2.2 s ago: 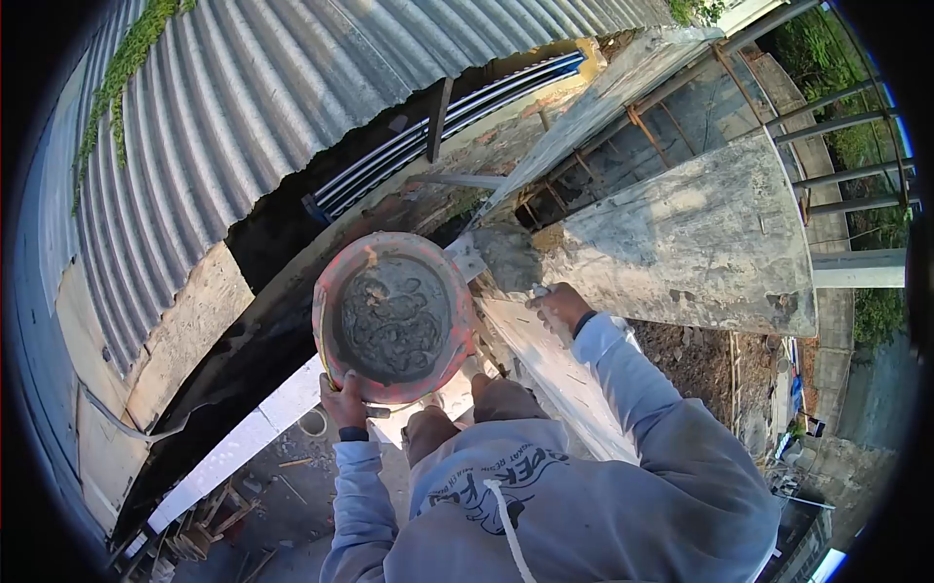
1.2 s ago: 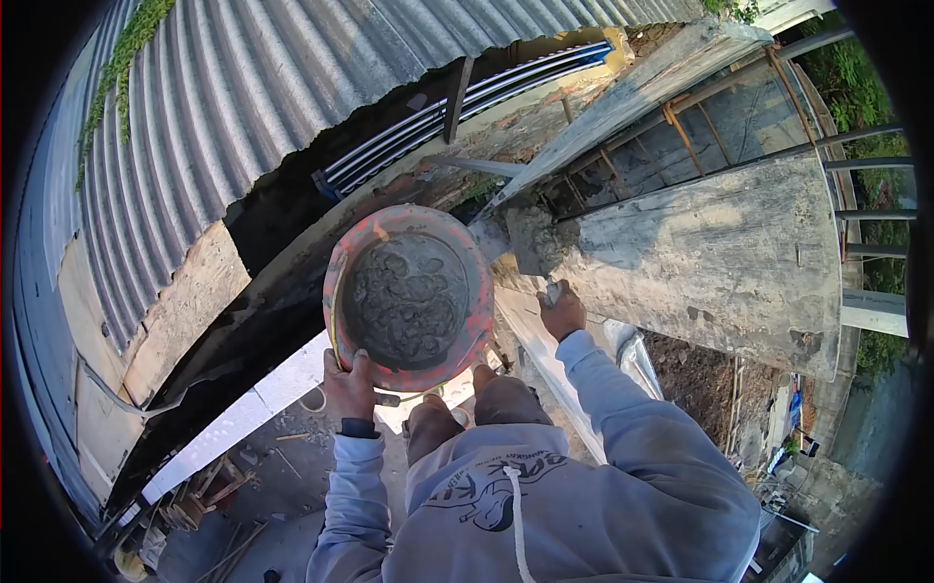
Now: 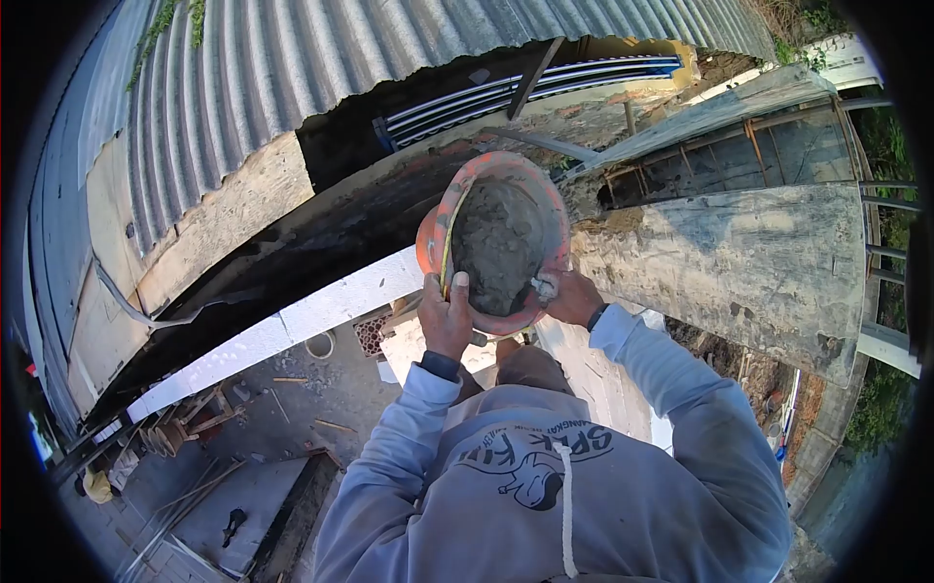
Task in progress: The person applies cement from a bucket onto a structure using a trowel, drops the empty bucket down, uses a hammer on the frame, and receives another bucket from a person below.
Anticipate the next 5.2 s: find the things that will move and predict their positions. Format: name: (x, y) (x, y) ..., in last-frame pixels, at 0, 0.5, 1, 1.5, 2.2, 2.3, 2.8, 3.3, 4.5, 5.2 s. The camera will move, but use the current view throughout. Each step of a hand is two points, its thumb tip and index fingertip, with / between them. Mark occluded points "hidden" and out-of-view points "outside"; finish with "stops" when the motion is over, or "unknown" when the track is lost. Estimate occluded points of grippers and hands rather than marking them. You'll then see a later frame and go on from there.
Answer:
orange plastic bucket: (493, 242) (463, 257) (454, 259) stops
metal cement trowel: (511, 262) (518, 263) (589, 231) (595, 226) (582, 218) (591, 216) (588, 221) (575, 233) (582, 219) (591, 219)
left hand: (463, 274)/(450, 287) (397, 295)/(400, 310) (395, 295)/(395, 307) (392, 298)/(389, 309) (398, 292)/(397, 304) (396, 294)/(395, 305) (396, 293)/(394, 302) (395, 293)/(392, 299) (392, 294)/(392, 304) (398, 295)/(396, 306)
right hand: (541, 302)/(538, 276) (555, 319)/(562, 291) (599, 261)/(602, 264) (584, 253)/(592, 253) (596, 244)/(598, 256) (600, 243)/(600, 255) (594, 252)/(604, 257) (594, 256)/(602, 255) (597, 242)/(605, 247) (601, 246)/(598, 261)

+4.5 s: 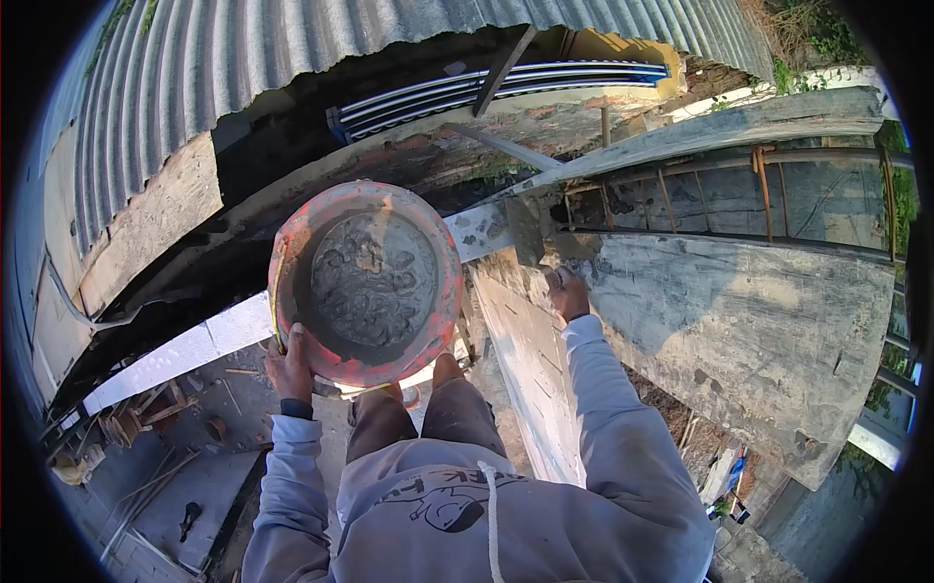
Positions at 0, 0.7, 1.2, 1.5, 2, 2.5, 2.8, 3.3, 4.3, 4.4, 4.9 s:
orange plastic bucket: (366, 284) (368, 283) (383, 289) (383, 294) (372, 294) (361, 296) (362, 288) stops
metal cement trowel: (530, 240) (540, 242) (442, 239) (423, 275) (409, 295) (387, 325) (497, 298) (533, 243) (532, 241) (548, 235) (534, 256)
left hand: (295, 326)/(299, 335) (300, 328)/(302, 338) (333, 339)/(325, 347) (351, 344)/(335, 358) (321, 348)/(316, 346) (311, 346)/(306, 349) (306, 342)/(305, 326) (309, 342)/(301, 326) (307, 344)/(306, 334) stops
right hand: (544, 269)/(554, 274) (549, 276)/(544, 291) (515, 286)/(509, 260) (460, 307)/(463, 292) (461, 349)/(458, 319) (438, 397)/(441, 357) (519, 386)/(539, 363) (546, 275)/(541, 277) (540, 279)/(540, 276) (546, 277)/(545, 277) (546, 326)/(556, 323)

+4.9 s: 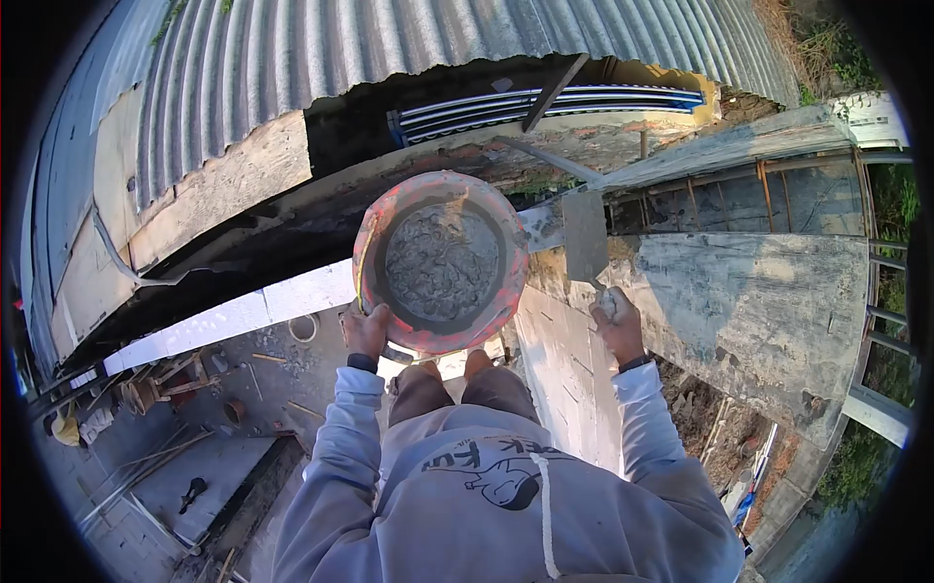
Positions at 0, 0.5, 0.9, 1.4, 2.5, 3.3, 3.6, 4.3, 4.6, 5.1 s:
orange plastic bucket: (441, 262) (469, 265) (472, 265) (436, 263) (433, 268) (457, 274) (455, 274) (416, 274) stops
metal cement trowel: (587, 246) (491, 279) (494, 287) (489, 264) (593, 253) (485, 299) (474, 296) (513, 290) (560, 289) (592, 246)
left hand: (382, 306)/(377, 299) (440, 306)/(425, 300) (426, 305)/(413, 302) (374, 305)/(370, 299) (371, 309)/(364, 301) (440, 289)/(418, 293) (403, 278)/(405, 291) (331, 294)/(342, 288) stops
right hand: (593, 306)/(601, 304) (515, 307)/(521, 289) (530, 330)/(529, 308) (531, 328)/(537, 304) (598, 291)/(605, 298) (509, 335)/(509, 319) (505, 342)/(505, 320) (546, 360)/(555, 344) (571, 344)/(577, 345) (593, 270)/(591, 276)

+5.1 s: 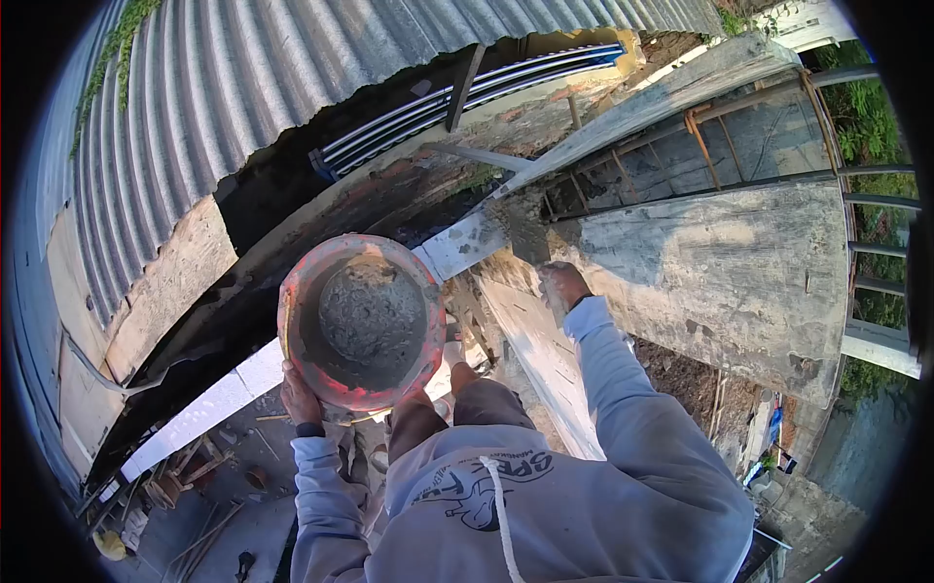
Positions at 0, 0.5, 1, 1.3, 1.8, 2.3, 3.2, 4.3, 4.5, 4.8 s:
orange plastic bucket: (362, 322) (362, 322) (362, 321) (370, 318) (370, 318) (381, 321) (363, 324) (398, 305) (399, 313) (393, 316)
metal cement trowel: (531, 243) (533, 239) (525, 237) (533, 232) (495, 268) (417, 303) (423, 314) (465, 285) (438, 271) (408, 329)
left hand: (284, 364)/(299, 361) (286, 362)/(300, 361) (287, 363)/(301, 362) (294, 368)/(308, 366) (309, 356)/(324, 354) (349, 341)/(356, 361) (293, 368)/(308, 365) (345, 325)/(351, 340) (349, 329)/(354, 344) (342, 339)/(346, 354)
right hand: (538, 267)/(538, 274) (538, 271)/(535, 272) (535, 269)/(533, 271) (538, 266)/(536, 269) (540, 332)/(544, 315) (459, 328)/(455, 308) (483, 364)/(483, 333) (524, 323)/(528, 299) (475, 287)/(476, 282) (444, 350)/(444, 339)

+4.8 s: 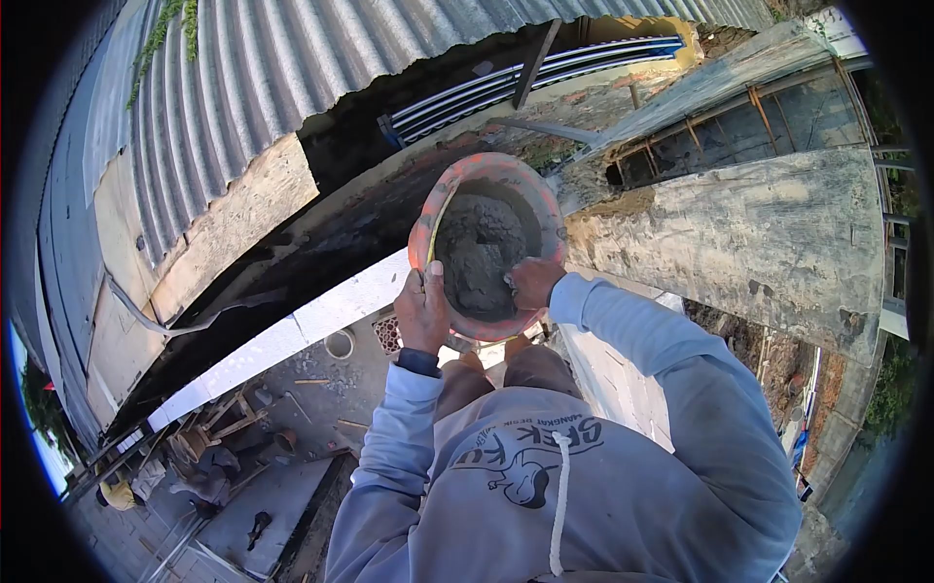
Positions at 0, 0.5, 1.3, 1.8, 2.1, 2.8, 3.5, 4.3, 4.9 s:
orange plastic bucket: (487, 246) (502, 249) (472, 252) (460, 249) (482, 238) (469, 245) stops
metal cement trowel: (489, 273) (490, 271) (579, 245) (611, 192) (608, 208) (597, 202) (603, 205) (570, 217) (600, 193)
left hand: (435, 262)/(432, 283) (432, 259)/(427, 275) (387, 270)/(397, 281) (380, 273)/(391, 290) (407, 260)/(412, 286) (395, 264)/(397, 289) (407, 259)/(407, 285) (404, 266)/(406, 290) (401, 266)/(402, 292)
right hand: (523, 294)/(523, 286) (531, 309)/(527, 293) (602, 310)/(611, 295) (618, 204)/(617, 215) (606, 235)/(610, 239) (610, 234)/(609, 235) (609, 244)/(614, 251) (590, 247)/(595, 247) (607, 226)/(605, 232)

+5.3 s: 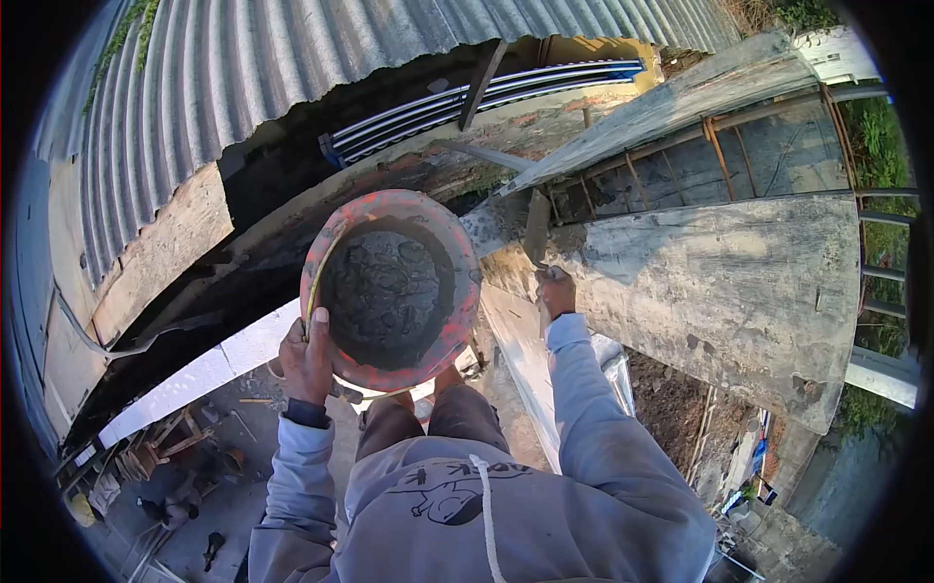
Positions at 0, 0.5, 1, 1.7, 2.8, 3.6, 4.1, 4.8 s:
orange plastic bucket: (390, 290) (394, 301) (391, 310) (385, 302) (400, 295) (385, 304) stops
metal cement trowel: (537, 235) (448, 240) (430, 304) (469, 306) (515, 257) (467, 267) (434, 325) (417, 316)
left hand: (322, 307)/(325, 331) (358, 316)/(346, 326) (375, 329)/(361, 336) (313, 320)/(322, 337) (336, 313)/(336, 332) (340, 307)/(340, 328) (378, 327)/(369, 340) (333, 319)/(341, 338)
right hand: (537, 272)/(538, 274) (493, 270)/(496, 254) (464, 330)/(466, 314) (517, 359)/(527, 347) (529, 287)/(532, 292) (519, 320)/(524, 300) (470, 348)/(468, 334) (473, 365)/(469, 340)

